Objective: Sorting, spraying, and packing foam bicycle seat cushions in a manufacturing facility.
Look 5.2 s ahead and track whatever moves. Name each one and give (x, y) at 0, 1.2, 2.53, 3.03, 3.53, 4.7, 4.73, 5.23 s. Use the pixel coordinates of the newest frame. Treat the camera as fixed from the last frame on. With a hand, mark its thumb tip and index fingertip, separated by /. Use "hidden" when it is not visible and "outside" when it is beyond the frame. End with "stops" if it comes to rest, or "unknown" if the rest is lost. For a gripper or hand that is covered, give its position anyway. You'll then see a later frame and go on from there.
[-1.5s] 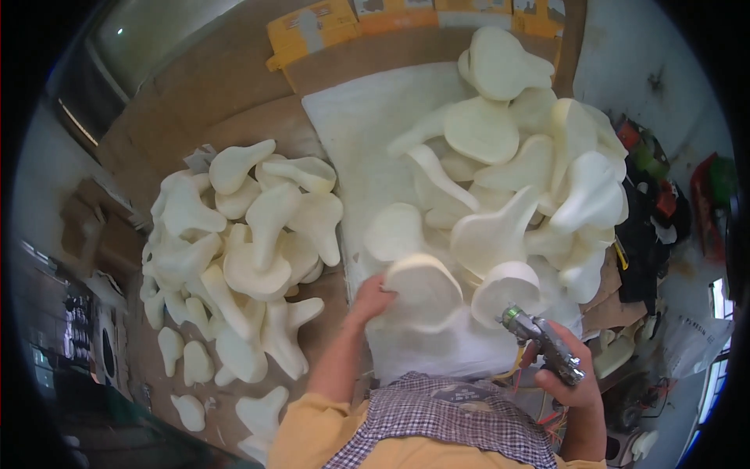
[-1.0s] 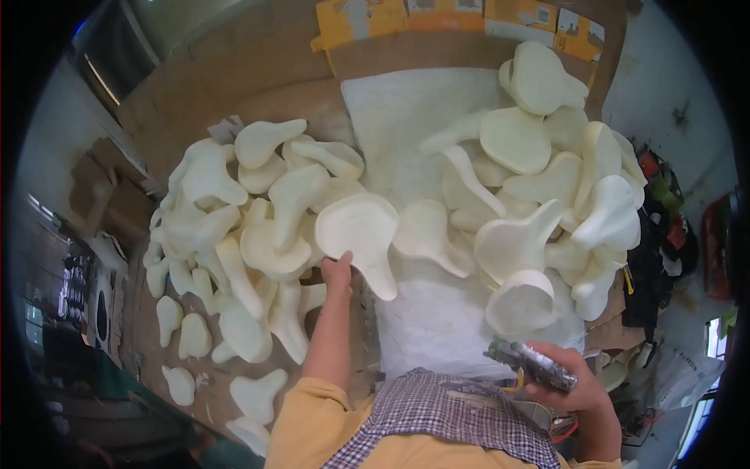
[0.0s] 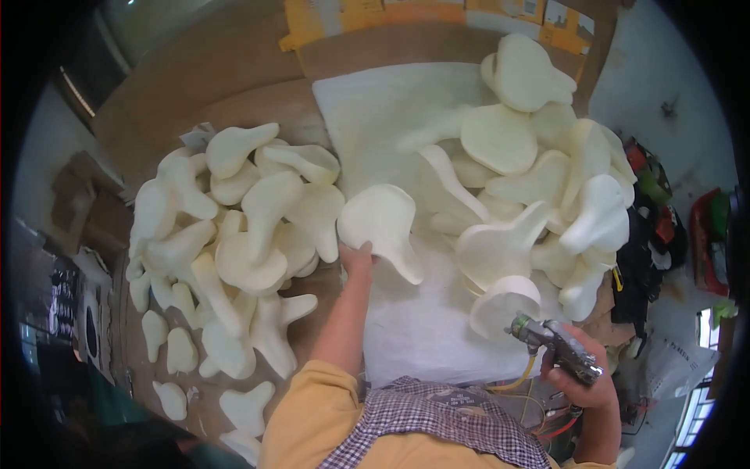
metal spray gun: (557, 346) (555, 361) (529, 324) (584, 340) (583, 376) (603, 345) (603, 345) (565, 326)
cream foam seat cushion: (380, 223) (136, 184) (136, 184) hidden hidden hidden hidden hidden
cream foam seat cushion: (498, 249) (389, 235) (124, 173) hidden hidden hidden hidden hidden
cream foam seat cushion: (454, 184) (454, 184) (366, 225) (195, 201) stops
cream foam seat cushion: (506, 307) (506, 307) (506, 307) (506, 307) (441, 272) hidden hidden hidden
cream foam seat cushion: hidden (493, 225) (493, 225) (493, 225) (493, 225) (495, 232) (497, 231) (434, 310)
left hand: (368, 244)/(350, 237) (348, 254)/(332, 236) (342, 234)/(337, 230) (404, 244)/(405, 235) (407, 283)/(398, 269) (442, 238)/(437, 213) (443, 241)/(438, 218) (378, 288)/(377, 296)
right hand: (549, 377)/(551, 333) (550, 390)/(553, 342) (524, 354)/(524, 308) (576, 373)/(580, 326) (576, 407)/(585, 362) (596, 367)/(598, 333) (596, 365)/(598, 331) (569, 342)/(560, 333)

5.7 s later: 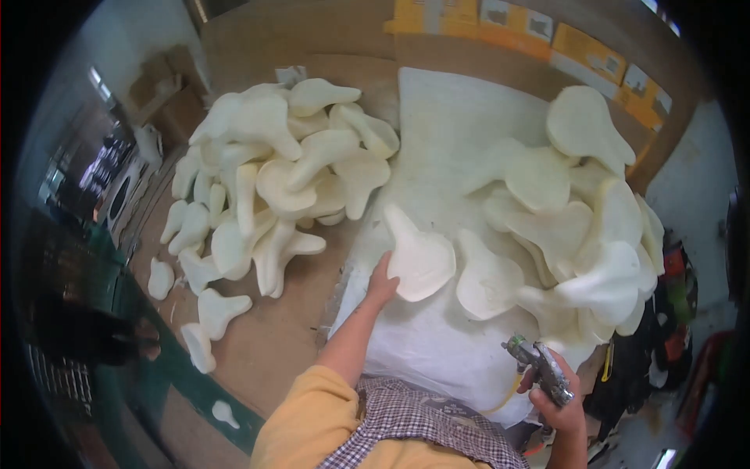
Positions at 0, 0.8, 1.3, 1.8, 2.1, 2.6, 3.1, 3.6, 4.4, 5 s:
metal spray gun: (539, 368) (576, 374) (555, 371) (551, 383) (569, 367) (552, 341) (546, 297) (525, 297) (555, 306) (556, 307)
cream foam seat cushion: (418, 258) (218, 110) hidden hidden hidden hidden hidden hidden hidden hidden
cream foam seat cushion: (486, 281) (486, 281) (489, 281) (470, 217) (445, 232) (243, 50) hidden hidden hidden hidden
cream foam seat cushion: (495, 164) (495, 164) (495, 164) (495, 164) (495, 164) (495, 164) (526, 142) (399, 182) (221, 76) (245, 97)
cream foam seat cushion: (537, 178) (537, 178) (537, 178) (537, 178) (537, 178) (537, 178) (537, 178) (537, 178) (537, 178) (473, 198)
left hand: (396, 280)/(387, 251) (447, 282)/(443, 276) (462, 295)/(452, 290) (417, 240)/(414, 219) (401, 249)/(395, 233) (411, 178)/(405, 171) (501, 179)/(495, 154) (376, 198)/(377, 192) (423, 147)/(429, 149) (426, 216)/(420, 206)
right hand: (531, 393)/(541, 347) (566, 400)/(577, 358) (540, 399)/(558, 356) (537, 407)/(553, 367) (551, 397)/(566, 352) (541, 361)/(552, 331) (539, 306)/(539, 292) (518, 324)/(521, 287) (553, 325)/(561, 297) (546, 329)/(557, 292)

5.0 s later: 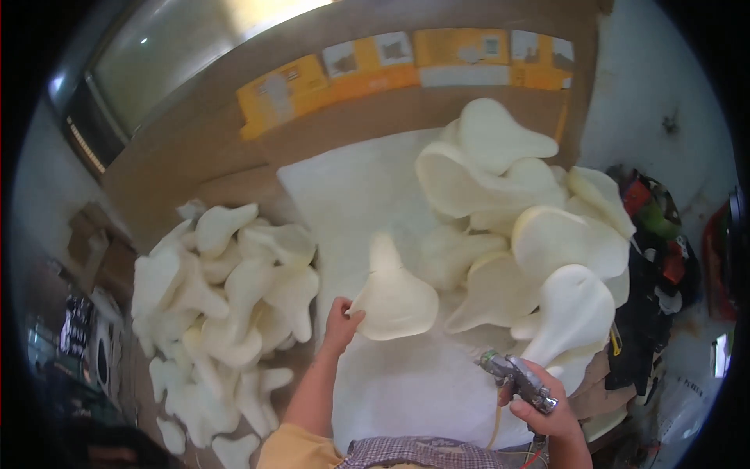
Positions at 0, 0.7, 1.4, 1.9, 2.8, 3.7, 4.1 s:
metal spray gun: (517, 380) (511, 425) (494, 387) (502, 385) (545, 417) (538, 429) (530, 431)
cream foam seat cushion: (395, 299) (334, 335) (140, 220) hidden hidden hidden hidden
cream foam seat cushion: hidden (333, 277) (333, 277) (352, 295) hidden hidden hidden
cream foam seat cushion: (495, 291) (495, 291) (495, 291) (495, 291) (475, 303) (173, 272) hidden
cream foam seat cushion: (571, 311) (571, 311) (571, 311) (571, 311) (571, 311) (571, 311) (395, 377)
left hand: (366, 314)/(357, 305) (323, 347)/(311, 339) (351, 291)/(348, 298) (348, 324)/(339, 306) (453, 285)/(445, 261) (306, 331)/(297, 320) (362, 364)/(361, 353)
right hand: (512, 408)/(515, 363) (499, 459)/(504, 412) (492, 416)/(495, 372) (493, 417)/(494, 372) (529, 445)/(542, 403) (530, 458)/(537, 410) (521, 460)/(529, 415)

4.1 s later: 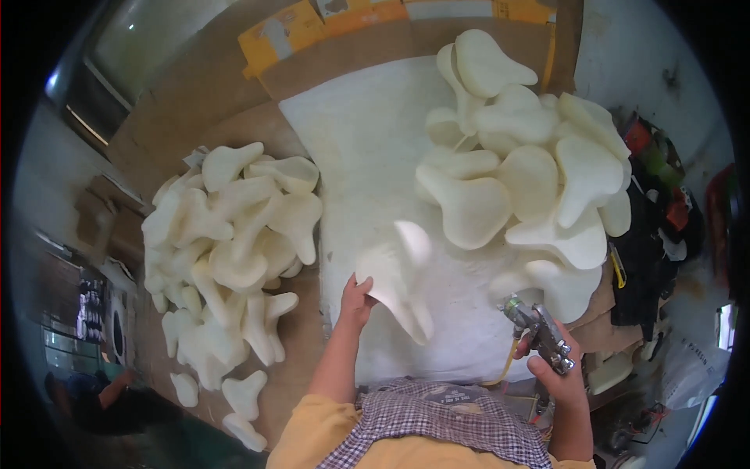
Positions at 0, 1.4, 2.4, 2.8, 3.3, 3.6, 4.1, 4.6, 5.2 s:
cream foam seat cushion: (396, 276) (321, 468) outside outside outside outside outside hidden hidden
left hand: (367, 278)/(367, 269) (341, 443)/(339, 434) outside outside outside outside outside outside unknown
right hand: (529, 363)/(535, 314) (445, 276)/(445, 255) outside outside outside outside outside unknown

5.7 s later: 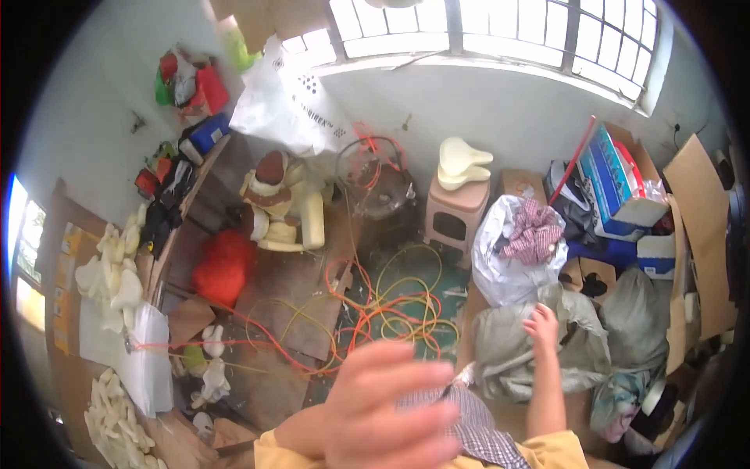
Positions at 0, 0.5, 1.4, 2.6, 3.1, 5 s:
white printed resin bag: (287, 106) (287, 106) (287, 106) (287, 106) (287, 100) (226, 80)
left hand: (446, 455)/(460, 430) outside (121, 454)/(111, 447) (140, 201)/(143, 199) (258, 106)/(259, 106) (180, 41)/(186, 37)
right hand: (534, 313)/(537, 305) (336, 350)/(335, 339) (235, 391)/(233, 385) (233, 98)/(235, 92) (275, 83)/(284, 81) (288, 23)/(285, 32)

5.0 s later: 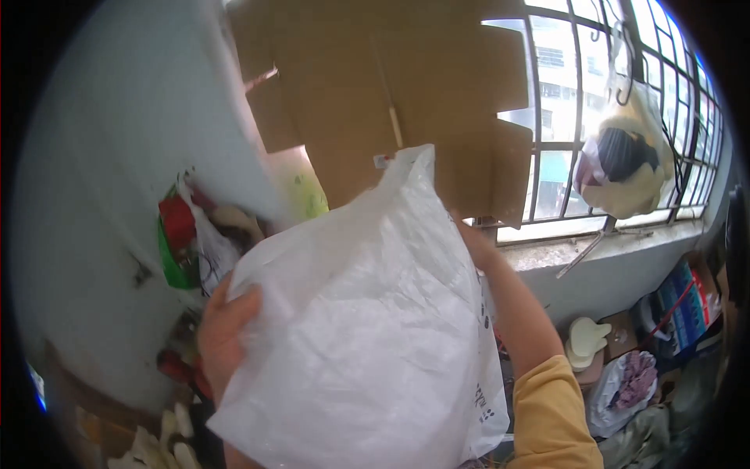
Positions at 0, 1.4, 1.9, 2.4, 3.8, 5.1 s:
gray-green woven sack: (639, 440) (639, 440) (639, 440) (639, 440) (624, 455) (632, 449)
white printed resin bag: (363, 328) (569, 401) outside hidden hidden outside
right hand: (464, 209)/(448, 219) outside unknown

